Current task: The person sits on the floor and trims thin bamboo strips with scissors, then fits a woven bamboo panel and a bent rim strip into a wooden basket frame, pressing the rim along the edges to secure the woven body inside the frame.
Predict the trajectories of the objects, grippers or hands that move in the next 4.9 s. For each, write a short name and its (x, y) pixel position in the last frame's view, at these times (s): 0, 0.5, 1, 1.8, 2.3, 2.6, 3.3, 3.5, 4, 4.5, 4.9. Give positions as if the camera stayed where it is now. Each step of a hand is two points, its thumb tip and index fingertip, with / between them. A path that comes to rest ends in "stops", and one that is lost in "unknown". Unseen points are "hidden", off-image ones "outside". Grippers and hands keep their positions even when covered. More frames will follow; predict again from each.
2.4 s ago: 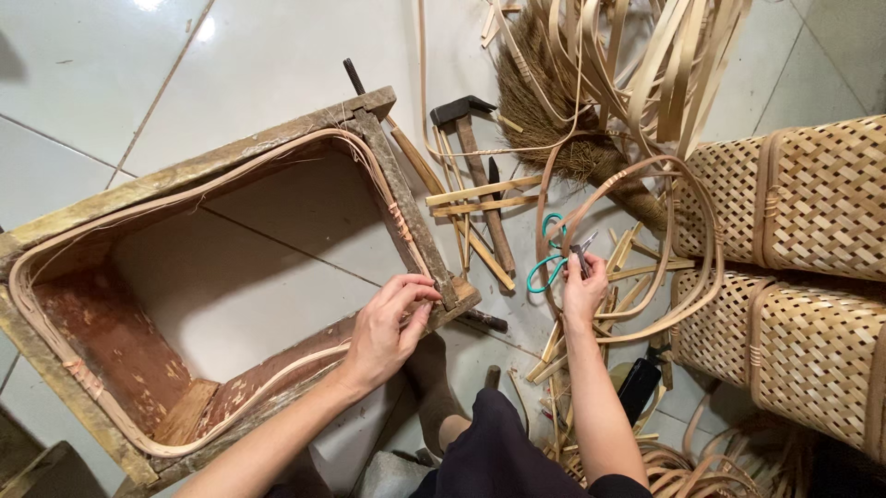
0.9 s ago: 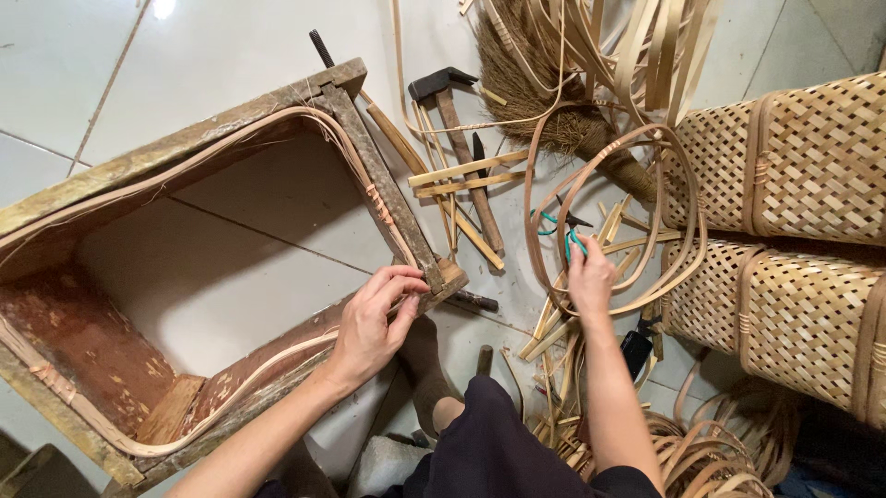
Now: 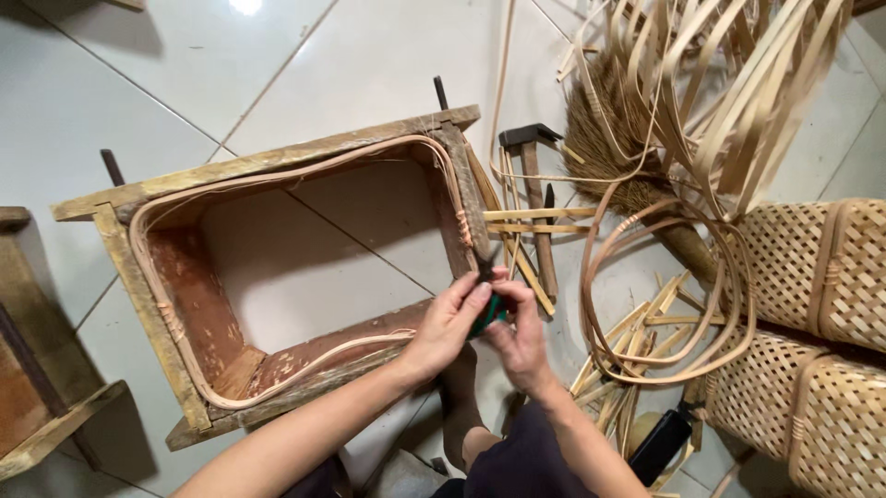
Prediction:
teal-handled scissors: (487, 297) (486, 305) (517, 301) (552, 247) (512, 207) (511, 188) (453, 165) (431, 181) (374, 191) (411, 213) (355, 192)
bunch of thin bamboo fibers: hidden hidden (441, 169) (439, 180) (424, 182) (420, 181) (406, 224) (406, 225) (400, 237) (392, 258) (335, 238)
left hand: (488, 287)/(505, 272) (491, 307)/(502, 301) (467, 171)/(445, 169) (445, 181)/(447, 175) (425, 187)/(437, 204) (422, 191)/(436, 208) (432, 257)/(421, 262) (439, 265)/(423, 272) (446, 283)/(432, 285) (455, 321)/(441, 321) (383, 270)/(395, 259)
right hand: (489, 322)/(498, 289) (524, 306)/(494, 287) (503, 324)/(497, 306) (533, 267)/(535, 254) (515, 239)/(519, 179) (516, 197)/(519, 186) (426, 192)/(467, 156) (400, 207)/(442, 165) (347, 213)/(395, 186) (397, 228)/(425, 203) (340, 189)/(340, 184)

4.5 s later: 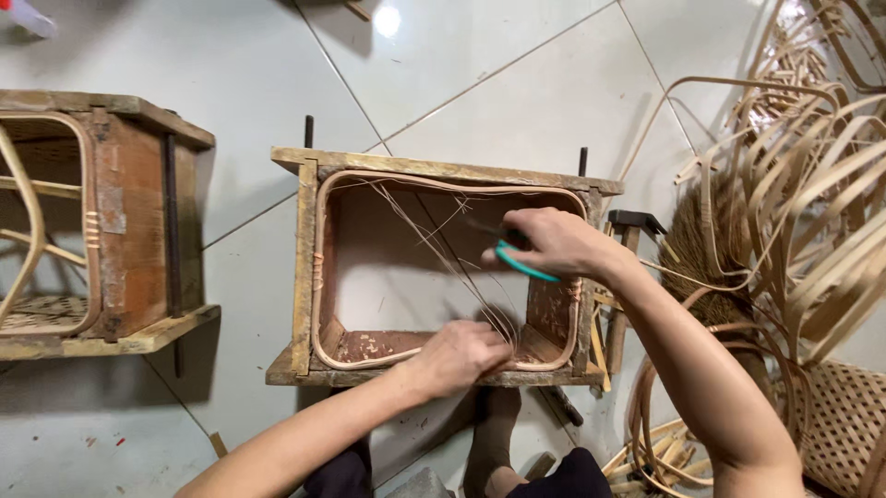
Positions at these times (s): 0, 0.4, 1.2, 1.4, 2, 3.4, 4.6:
teal-handled scissors: (508, 250) (466, 215) (486, 231) (483, 234) (477, 243) (472, 255) (511, 247)
bunch of thin bamboo fibers: (468, 284) (441, 248) (369, 179) (363, 181) (364, 178) (365, 190) (427, 210)
left hand: (507, 363)/(494, 358) (473, 292)/(487, 286) (379, 168)/(376, 190) (374, 171)/(372, 183) (371, 174)/(374, 184) (375, 188)/(369, 191) (450, 221)/(456, 235)
right hand: (494, 259)/(520, 247) (457, 209)/(454, 204) (474, 224)/(474, 234) (471, 230)/(473, 240) (466, 239)/(469, 249) (462, 253)/(467, 264) (501, 240)/(494, 247)

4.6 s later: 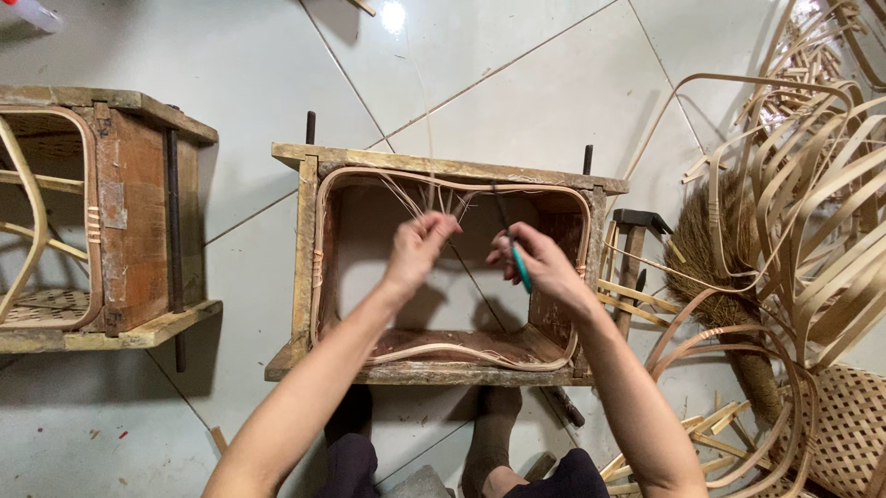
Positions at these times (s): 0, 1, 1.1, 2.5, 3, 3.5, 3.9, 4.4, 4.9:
teal-handled scissors: (514, 246) (540, 216) (540, 216) (516, 218) (497, 235) (584, 248) (534, 262) (480, 254) (401, 244)
bunch of thin bamboo fibers: (429, 208) (437, 221) (437, 220) (416, 222) (427, 239) (486, 258) (368, 185) (350, 203) (413, 252)
left hand: (452, 219)/(458, 233) (454, 236)/(454, 256) (453, 235)/(453, 255) (430, 230)/(422, 255) (436, 254)/(437, 274) (492, 296)/(499, 302) (382, 176)/(390, 196) (375, 218)/(380, 245) (429, 274)/(419, 294)
right hand: (504, 239)/(496, 245) (520, 223)/(550, 229) (520, 221)/(547, 228) (500, 229)/(526, 223) (476, 243)/(505, 238) (580, 244)/(560, 245) (525, 260)/(514, 267) (464, 254)/(474, 268) (389, 266)/(401, 224)

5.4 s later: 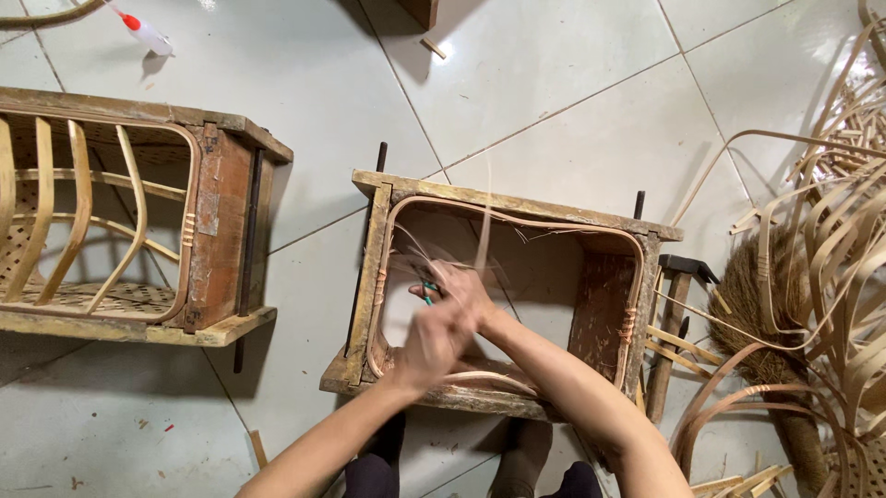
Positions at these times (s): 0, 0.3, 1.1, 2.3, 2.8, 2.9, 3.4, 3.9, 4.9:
teal-handled scissors: (428, 284) (432, 253) (421, 220) (430, 215) (430, 215) (429, 213) (452, 235) (436, 250) (498, 252)
bunch of thin bamboo fibers: (450, 277) (309, 261) (326, 239) (349, 239) (355, 241) (357, 241) (407, 233) (421, 204) (438, 253)
left hand: (481, 315)/(482, 313) (366, 261)/(378, 266) (356, 244)/(370, 249) (375, 253)/(386, 259) (380, 255)/(388, 258) (379, 253)/(386, 257) (397, 225)/(399, 226) (418, 215)/(409, 218) (419, 270)/(424, 258)
right hand: (413, 284)/(418, 273) (409, 256)/(421, 241) (391, 216)/(408, 209) (398, 188)/(416, 185) (400, 181)/(417, 182) (401, 182)/(418, 182) (420, 209)/(439, 205) (413, 243)/(421, 235) (487, 236)/(459, 245)

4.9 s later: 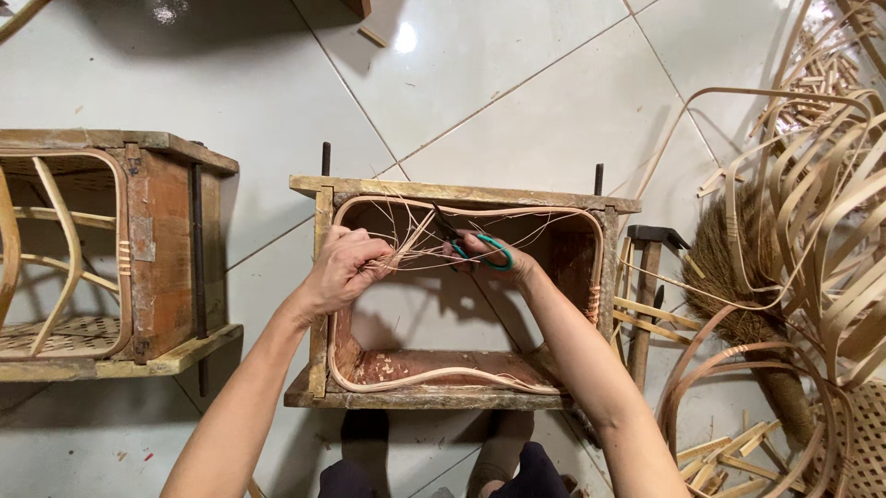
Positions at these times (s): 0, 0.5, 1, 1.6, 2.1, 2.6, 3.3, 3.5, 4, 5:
teal-handled scissors: (467, 241) (467, 263) (407, 291) (504, 275) (567, 300) (560, 299) (481, 273) (464, 253) (543, 299) (589, 306)
bunch of thin bamboo fibers: (406, 249) (370, 227) (408, 220) (404, 210) (439, 203) (441, 214) (433, 246) (431, 250) (415, 240) (449, 209)
left hand: (388, 269)/(393, 256) (355, 240)/(366, 255) (396, 235)/(397, 254) (415, 212)/(416, 211) (467, 212)/(452, 233) (452, 226)/(454, 224) (428, 255)/(429, 250) (424, 258)/(427, 248) (452, 251)/(463, 255) (490, 209)/(487, 227)
right hand: (452, 227)/(428, 238) (445, 271)/(453, 279) (390, 291)/(396, 251) (479, 260)/(489, 265) (544, 287)/(551, 294) (535, 291)/(545, 298) (466, 275)/(481, 278) (444, 248)/(457, 241) (514, 289)/(524, 288) (575, 298)/(569, 294)

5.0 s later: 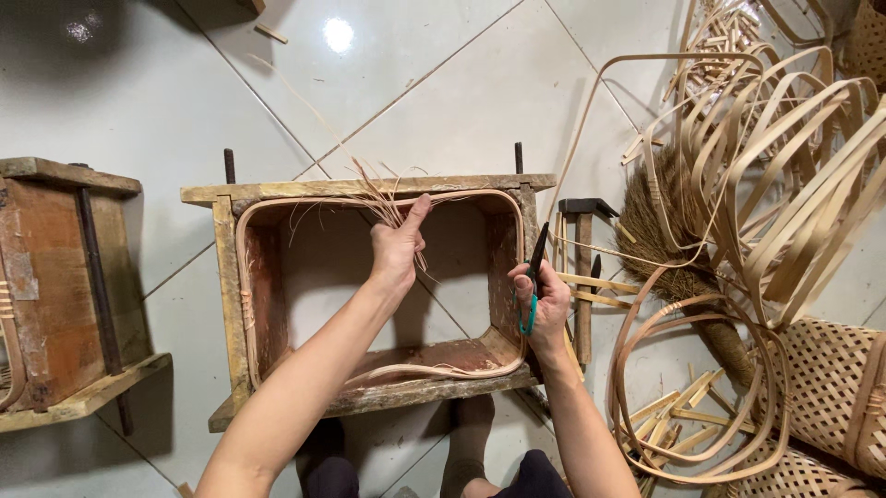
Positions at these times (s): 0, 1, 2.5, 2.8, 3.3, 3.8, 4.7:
teal-handled scissors: (533, 284) (536, 282) (557, 267) (558, 271) (571, 260) stops
bunch of thin bamboo fibers: (386, 205) (457, 216) (445, 200) (481, 215) (512, 216) (485, 183) (510, 212)
left hand: (427, 199)/(428, 218) (480, 233)/(479, 246) (463, 210)/(463, 222) (482, 232)/(483, 244) (528, 230)/(528, 233) (505, 192)/(519, 214) (495, 229)/(493, 234)
right hand: (518, 278)/(514, 275) (523, 279)/(516, 275) (543, 270)/(558, 265) (545, 274)/(555, 268) (558, 261)/(572, 256) (551, 265)/(563, 264) (557, 271)/(576, 263)

